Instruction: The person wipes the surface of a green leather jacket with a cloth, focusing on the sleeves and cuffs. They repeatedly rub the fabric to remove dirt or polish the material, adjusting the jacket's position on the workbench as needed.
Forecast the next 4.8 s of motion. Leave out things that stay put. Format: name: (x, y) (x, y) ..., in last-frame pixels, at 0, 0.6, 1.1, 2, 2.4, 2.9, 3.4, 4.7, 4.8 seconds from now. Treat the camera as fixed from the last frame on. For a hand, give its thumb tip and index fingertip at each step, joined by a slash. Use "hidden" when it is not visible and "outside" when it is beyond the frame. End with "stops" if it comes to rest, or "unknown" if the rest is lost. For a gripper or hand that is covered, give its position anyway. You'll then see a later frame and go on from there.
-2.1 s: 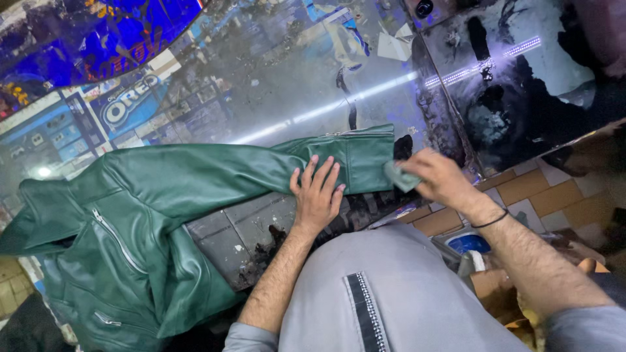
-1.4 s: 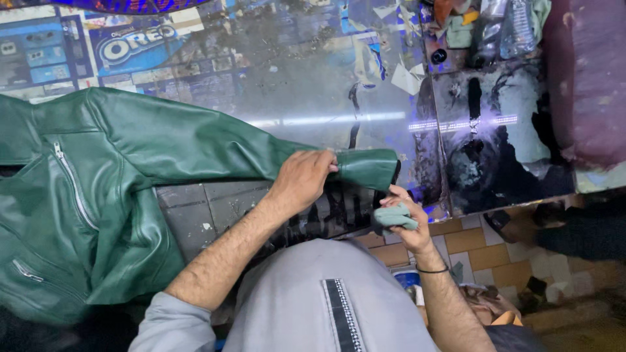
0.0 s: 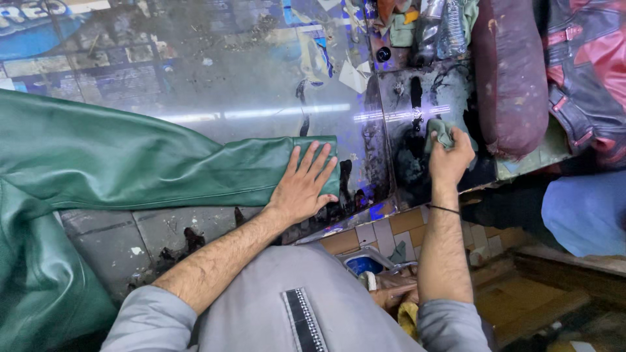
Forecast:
green leather jacket: (68, 166) (70, 166) (36, 192) (36, 192) (51, 193) (43, 200) (37, 197) (63, 174) (71, 173)
small grey-green wiping cloth: (440, 133) (438, 162) (415, 143) (445, 136) (422, 145) (419, 146) (346, 180) (366, 140) (349, 163)
left hand: (337, 197)/(334, 157) (343, 201)/(354, 172) outside unknown
right hand: (434, 134)/(447, 130) (437, 159)/(439, 154) (423, 149)/(424, 143) (440, 150)/(438, 137) (427, 153)/(429, 141) (423, 149)/(426, 142) (365, 180)/(359, 163) (361, 154)/(362, 139) (358, 160)/(357, 146)

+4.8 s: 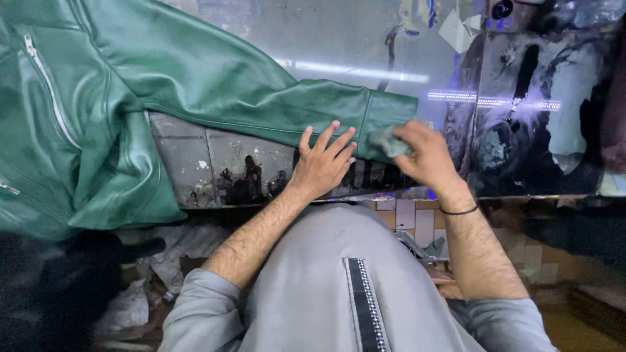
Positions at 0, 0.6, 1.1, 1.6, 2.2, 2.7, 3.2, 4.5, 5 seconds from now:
green leather jacket: (112, 98) (135, 121) (143, 139) (144, 151) (141, 124) (133, 100) (89, 95) (74, 92) (84, 92)
small grey-green wiping cloth: (388, 143) (374, 141) (382, 139) (396, 135) (385, 159) (384, 141) (412, 133) (381, 176) (392, 135)
left hand: (350, 162)/(351, 146) (348, 158)/(348, 138) (349, 160)/(350, 135) (350, 161)/(352, 137) (353, 161)/(354, 138) (355, 161)/(357, 138) (345, 150)/(347, 126) (341, 115)/(347, 93) (354, 147)/(357, 105)
right hand: (400, 141)/(403, 125) (393, 136)/(383, 119) (400, 150)/(382, 133) (407, 155)/(387, 138) (406, 161)/(385, 145) (407, 144)/(389, 123) (414, 148)/(416, 122) (383, 178)/(375, 164) (395, 143)/(398, 127)

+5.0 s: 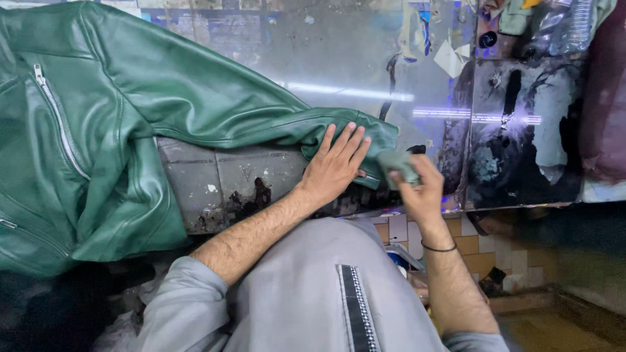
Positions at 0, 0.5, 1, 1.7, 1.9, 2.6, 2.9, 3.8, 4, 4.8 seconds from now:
green leather jacket: (122, 122) (124, 139) (126, 148) (126, 146) (126, 147) (126, 143) (128, 142) (124, 144) stops
small grey-green wiping cloth: (398, 166) (390, 146) (363, 160) (374, 174) (354, 172) (384, 182) (414, 172) (367, 143) (372, 179) (394, 178)
left hand: (363, 176)/(366, 139) (349, 172)/(365, 145) (346, 181)/(337, 141) (344, 183)/(340, 142) (343, 183)/(341, 143) (345, 183)/(346, 147) (345, 194)/(356, 182) (347, 208)/(356, 199) stops
right hand: (401, 173)/(404, 159) (394, 155)/(393, 140) (377, 165)/(369, 148) (391, 175)/(369, 166) (375, 174)/(357, 164) (402, 184)/(384, 173) (424, 182)/(417, 164) (381, 155)/(362, 143) (390, 178)/(367, 170) (412, 180)/(396, 160)

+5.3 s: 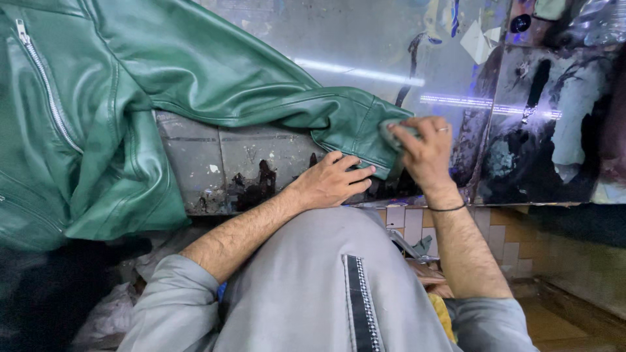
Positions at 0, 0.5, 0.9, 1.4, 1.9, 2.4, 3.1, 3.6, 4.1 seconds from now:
green leather jacket: (125, 100) (126, 101) (123, 97) (116, 99) (26, 114) (26, 114) (8, 105) (17, 138) outside
small grey-green wiping cloth: (393, 135) (379, 135) (392, 176) (427, 126) (448, 151) hidden hidden hidden hidden
left hand: (354, 192)/(367, 184) (354, 193)/(368, 185) (352, 193)/(367, 186) (349, 195)/(363, 190) (261, 178)/(264, 164) (46, 224)/(9, 219) outside outside unknown
right hand: (405, 147)/(387, 135) (400, 134)/(380, 124) (409, 181)/(392, 166) (435, 142)/(427, 119) (438, 149)/(452, 146) unknown

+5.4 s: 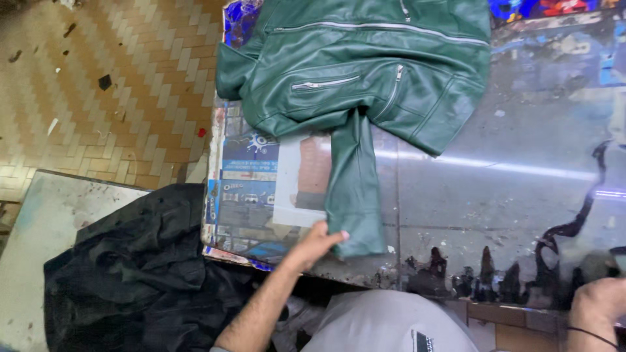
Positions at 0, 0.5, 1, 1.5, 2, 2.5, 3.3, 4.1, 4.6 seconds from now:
green leather jacket: (357, 83) (356, 105) (387, 106) (395, 105) (374, 127) (355, 134) (342, 125) (338, 130) (337, 130)
left hand: (346, 235)/(348, 234) (448, 296)/(448, 294) (492, 297)/(490, 272) (492, 302)/(493, 270) (482, 278)/(483, 249) (466, 254)/(468, 235) (441, 235)/(445, 230) (423, 266)/(424, 262) (422, 253)/(426, 260)

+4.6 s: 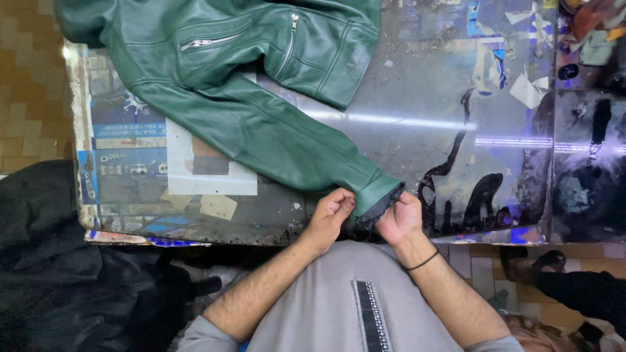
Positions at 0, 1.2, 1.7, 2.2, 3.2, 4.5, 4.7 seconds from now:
green leather jacket: (235, 64) (265, 47) (279, 50) (282, 104) (279, 119) (257, 106) (243, 104)
small grey-green wiping cloth: outside outside outside outside (612, 233) (582, 211) (532, 203)
left hand: (351, 197)/(356, 203) (353, 208)/(350, 201) (359, 209)/(345, 200) (375, 208)/(373, 193) (375, 208)/(371, 189) (365, 191)/(372, 178) (362, 194)/(366, 177)
right hand: (393, 185)/(376, 175) (588, 139)/(618, 120) outside (614, 223)/outside (620, 239)/outside (592, 211)/(600, 207) (518, 201)/(528, 192)

